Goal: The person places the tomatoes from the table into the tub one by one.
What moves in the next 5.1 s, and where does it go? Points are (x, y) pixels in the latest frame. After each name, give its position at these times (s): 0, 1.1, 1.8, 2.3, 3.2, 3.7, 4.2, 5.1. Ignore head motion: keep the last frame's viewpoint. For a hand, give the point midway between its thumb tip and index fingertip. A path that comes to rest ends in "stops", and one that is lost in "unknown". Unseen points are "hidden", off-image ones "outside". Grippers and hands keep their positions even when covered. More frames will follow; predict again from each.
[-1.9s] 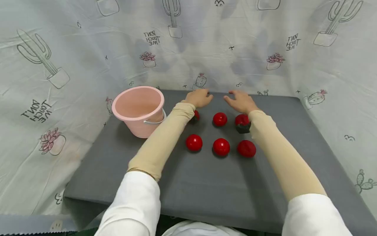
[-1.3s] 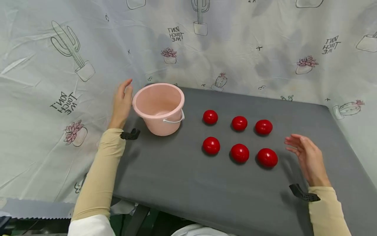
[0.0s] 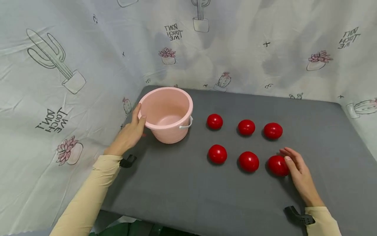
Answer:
red tomato: (278, 166) (275, 164) (265, 100) (237, 55) (202, 48) (178, 58) (163, 81) (161, 105)
right hand: (288, 155) (267, 162) (255, 97) (226, 51) (195, 33) (168, 47) (152, 74) (149, 108)

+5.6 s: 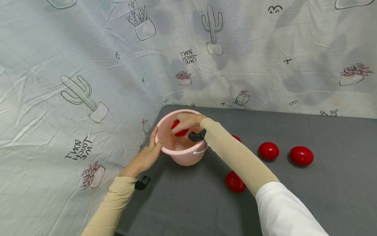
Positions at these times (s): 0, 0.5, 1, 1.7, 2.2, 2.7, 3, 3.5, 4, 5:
red tomato: (180, 128) (180, 128) (189, 146) hidden hidden hidden hidden hidden hidden hidden
right hand: (169, 133) (169, 132) (168, 130) (193, 102) (287, 118) (296, 163) (287, 171) (269, 183) (266, 189) (265, 191)

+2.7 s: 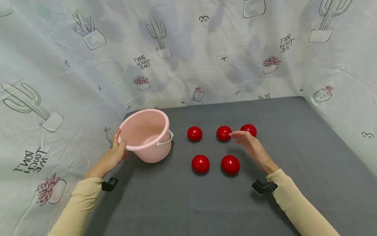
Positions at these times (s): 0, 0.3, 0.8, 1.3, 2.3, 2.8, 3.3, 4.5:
red tomato: (230, 165) (230, 165) (230, 163) (231, 163) (230, 163) (234, 153) (224, 122) (152, 90)
right hand: (238, 134) (234, 143) (223, 157) (222, 163) (222, 165) (226, 152) (215, 121) (140, 89)

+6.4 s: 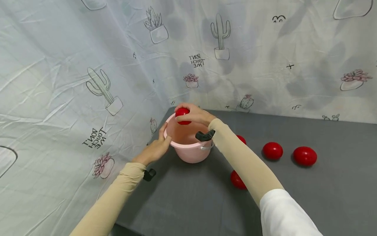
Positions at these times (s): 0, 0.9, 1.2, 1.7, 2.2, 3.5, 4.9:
red tomato: (183, 116) (186, 129) (187, 128) (196, 137) stops
right hand: (173, 116) (179, 134) (180, 134) (177, 130) (178, 110) (239, 167) (234, 176)

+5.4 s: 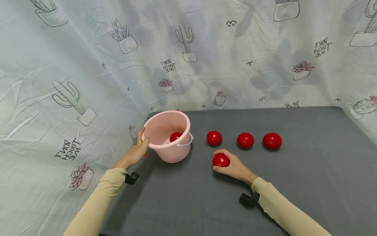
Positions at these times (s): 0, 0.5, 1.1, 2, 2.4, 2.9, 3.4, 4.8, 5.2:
red tomato: (221, 161) (222, 143) (219, 102) (179, 96) (159, 104) (157, 123) (162, 133) (163, 131) (160, 141)
right hand: (212, 162) (214, 141) (208, 101) (170, 92) (150, 100) (146, 124) (157, 138) (158, 137) (153, 136)

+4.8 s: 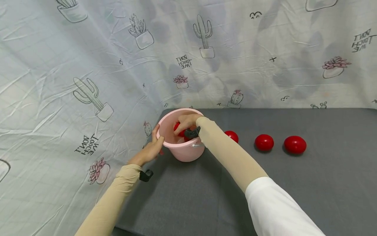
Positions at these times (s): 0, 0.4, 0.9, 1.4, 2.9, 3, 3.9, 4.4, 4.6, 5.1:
red tomato: (180, 128) (178, 139) stops
red tomato: (295, 145) (295, 145) (295, 145) (295, 145) (295, 145) (295, 145) (293, 143) (292, 143) (293, 143) (299, 132)
right hand: (176, 135) (171, 134) (172, 111) (261, 89) (293, 134) (292, 134) (289, 137) (287, 139) (287, 140) (292, 127)

